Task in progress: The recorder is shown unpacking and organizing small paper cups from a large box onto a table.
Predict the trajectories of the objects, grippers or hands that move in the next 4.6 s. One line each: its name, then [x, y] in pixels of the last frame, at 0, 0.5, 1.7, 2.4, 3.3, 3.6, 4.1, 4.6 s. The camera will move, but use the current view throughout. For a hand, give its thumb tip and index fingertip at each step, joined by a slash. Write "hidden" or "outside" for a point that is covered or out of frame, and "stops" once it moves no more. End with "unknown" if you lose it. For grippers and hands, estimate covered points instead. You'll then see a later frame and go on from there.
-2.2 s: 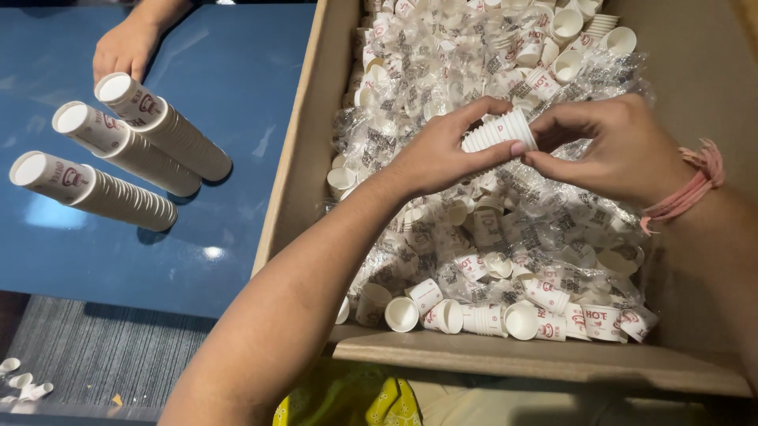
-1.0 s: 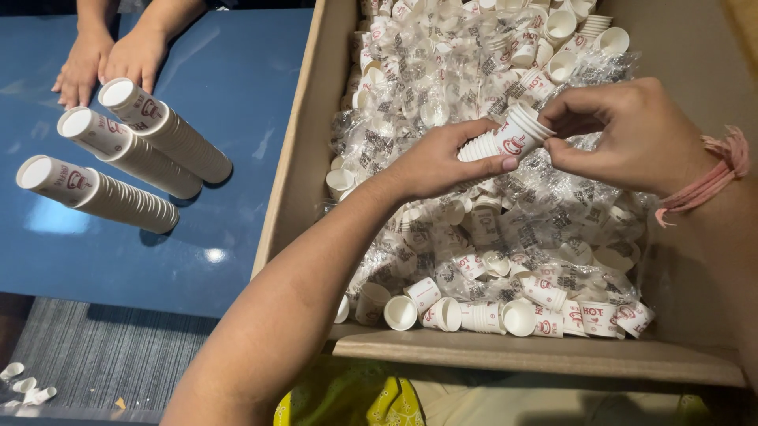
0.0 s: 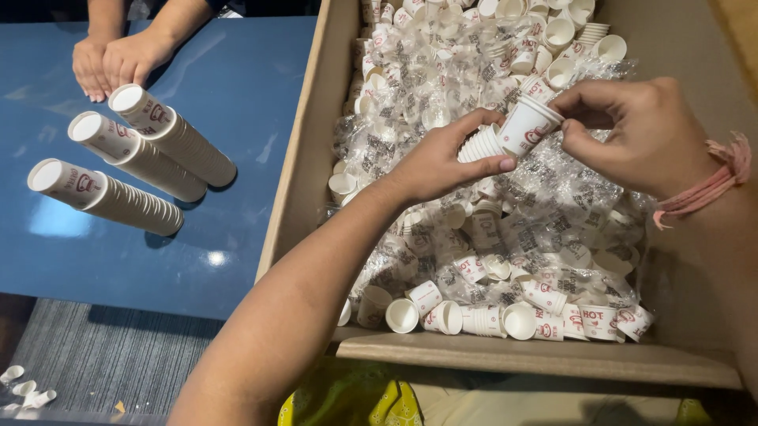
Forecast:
tall stack of white paper cups: [481, 147] [485, 145] [470, 122] [485, 131] [486, 143] [484, 140] [480, 134] [480, 126]
white paper cup with red print: hidden hidden hidden hidden [516, 117] [521, 118] [521, 87] hidden
left hand: [515, 167]/[502, 119] [513, 166]/[500, 114] [499, 132]/[487, 78] [517, 143]/[497, 80] [511, 167]/[500, 93] [511, 164]/[506, 97] [507, 155]/[482, 64] [509, 146]/[497, 84]
right hand: [567, 123]/[555, 105] [536, 153]/[534, 136] [538, 114]/[550, 77] [525, 191]/[512, 187] [543, 127]/[536, 113] [533, 140]/[537, 116] [550, 100]/[550, 87] [532, 131]/[520, 118]

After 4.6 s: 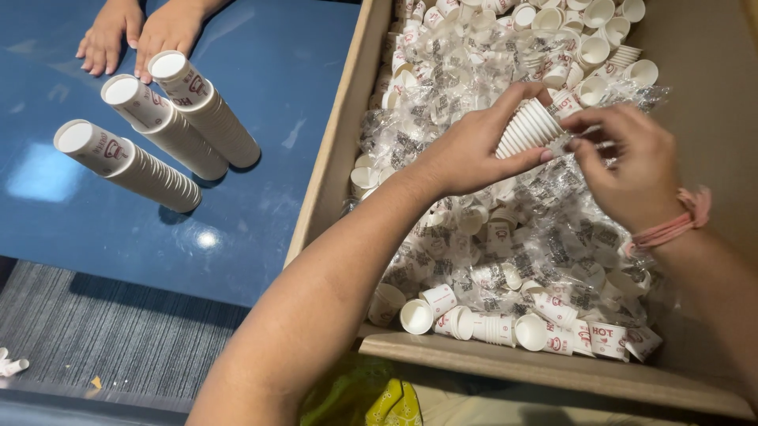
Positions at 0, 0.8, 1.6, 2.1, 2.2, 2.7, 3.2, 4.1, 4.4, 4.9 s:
tall stack of white paper cups: [525, 131] [527, 138] [523, 138] [524, 141] [524, 141] [522, 144] [532, 148] stops
short stack of white paper cups: hidden hidden [590, 102] [631, 85] [707, 56] [635, 109] [635, 109] [601, 118] [636, 100] [617, 108]
left hand: [554, 155]/[547, 90] [549, 164]/[551, 101] [540, 164]/[536, 105] [542, 167]/[536, 106] [540, 166]/[536, 103] [544, 168]/[542, 107] [549, 177]/[553, 111] [550, 175]/[557, 95] [553, 174]/[567, 81] [550, 177]/[564, 86]
right hand: [575, 143]/[564, 129] [514, 257]/[490, 250] [606, 121]/[597, 123] [648, 100]/[641, 93] [719, 92]/[703, 90] [663, 127]/[664, 106] [648, 132]/[657, 110] [609, 147]/[616, 120] [634, 121]/[633, 107] [640, 126]/[629, 112]

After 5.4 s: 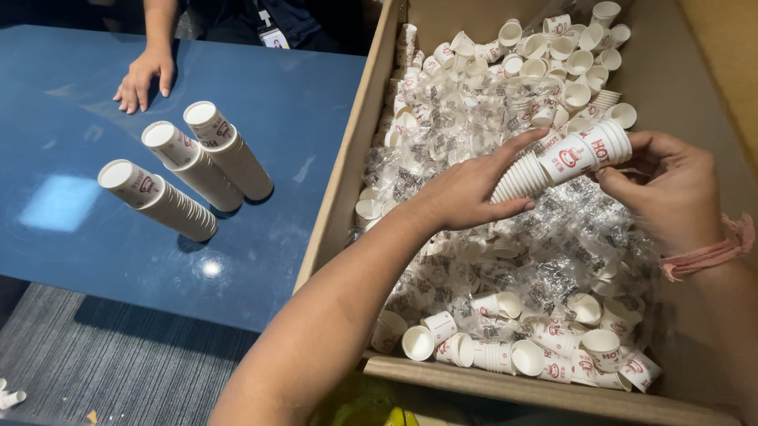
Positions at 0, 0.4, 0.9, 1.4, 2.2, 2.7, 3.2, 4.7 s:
tall stack of white paper cups: [519, 180] [519, 183] [525, 180] [522, 180] [524, 177] [530, 181] [529, 179] [488, 105]
short stack of white paper cups: [585, 151] [585, 153] [606, 134] [595, 143] [582, 150] [599, 147] [585, 146] hidden
left hand: [538, 206]/[544, 125] [537, 208]/[551, 133] [538, 207]/[548, 132] [536, 207]/[543, 125] [538, 203]/[538, 119] [541, 206]/[555, 136] [542, 206]/[552, 131] [512, 131]/[468, 53]
right hand: [598, 169]/[605, 150] [587, 175]/[598, 150] [629, 149]/[618, 140] [620, 156]/[618, 144] [597, 170]/[604, 156] [600, 165]/[590, 151] [609, 158]/[596, 152] [417, 282]/[396, 262]

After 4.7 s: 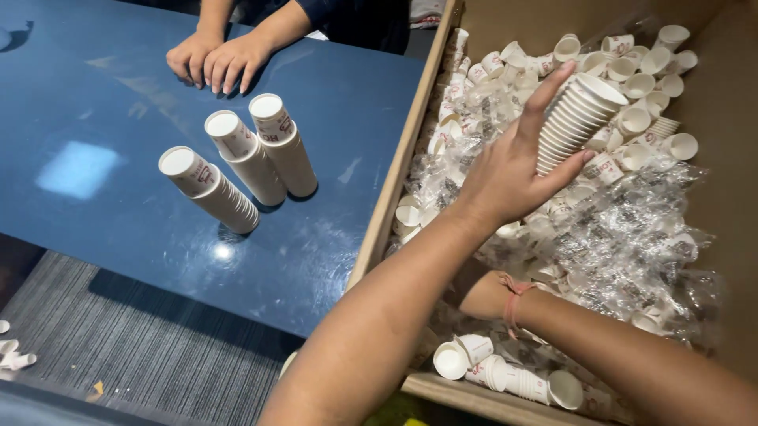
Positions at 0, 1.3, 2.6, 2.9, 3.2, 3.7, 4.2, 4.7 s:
tall stack of white paper cups: [571, 127] [571, 154] [567, 130] [572, 127] [547, 129] [557, 153] [555, 153] [534, 169]
white paper cup with red print: hidden hidden hidden hidden [599, 118] [582, 117] hidden hidden
left hand: [589, 156]/[561, 71] [571, 184]/[580, 103] [572, 161]/[568, 80] [577, 159]/[574, 74] [557, 153]/[546, 79] [560, 181]/[561, 106] [560, 185]/[572, 103] [565, 142]/[542, 95]
right hand: [446, 293]/[425, 270] [637, 109]/[647, 99] [491, 275]/[462, 239] [491, 235]/[475, 229] [607, 130]/[606, 107] [608, 122]/[595, 110] [592, 137]/[577, 126] [572, 161]/[564, 96]

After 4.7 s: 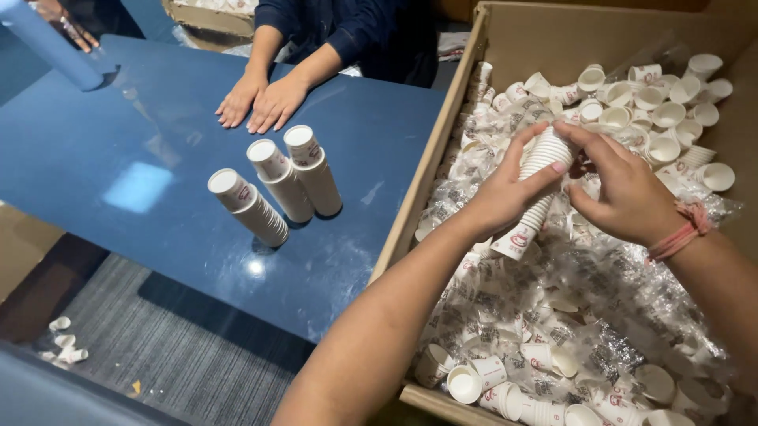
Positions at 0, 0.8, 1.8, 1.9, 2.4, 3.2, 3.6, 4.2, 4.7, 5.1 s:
tall stack of white paper cups: [535, 189] [560, 225] [293, 253] [292, 248] [291, 239] [294, 230] [292, 226] [300, 228] stops
clear plastic sleeve: hidden hidden hidden hidden hidden hidden hidden hidden [610, 252] [603, 165]
left hand: [561, 165]/[544, 123] [544, 168]/[583, 201] [517, 181]/[503, 180] [527, 182]/[514, 181] [533, 179]/[528, 180] [524, 185]/[525, 189] [522, 190]/[524, 192] [525, 222]/[519, 209] [524, 235]/[520, 219] [499, 231]/[499, 226]
right hand: [571, 182]/[559, 124] [543, 235]/[550, 185] [304, 294]/[296, 265] [297, 286]/[290, 258] [325, 225]/[329, 185] [283, 236]/[243, 218] [300, 232]/[241, 209] [612, 266]/[609, 222] [629, 266]/[621, 260] [718, 168]/[723, 159]

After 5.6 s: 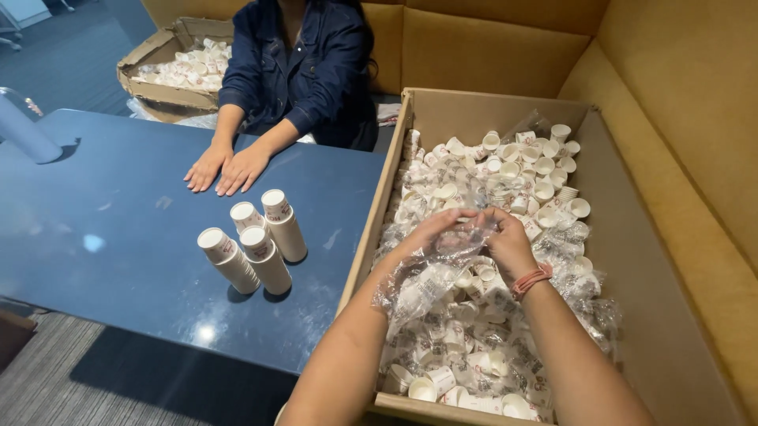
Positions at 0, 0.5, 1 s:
clear plastic sleeve: [432, 263] [458, 261] [441, 249]
left hand: [450, 207]/[471, 210] [458, 229]/[460, 223] [421, 201]/[427, 202]
right hand: [474, 236]/[476, 223] [465, 225]/[465, 222] [473, 209]/[472, 210]

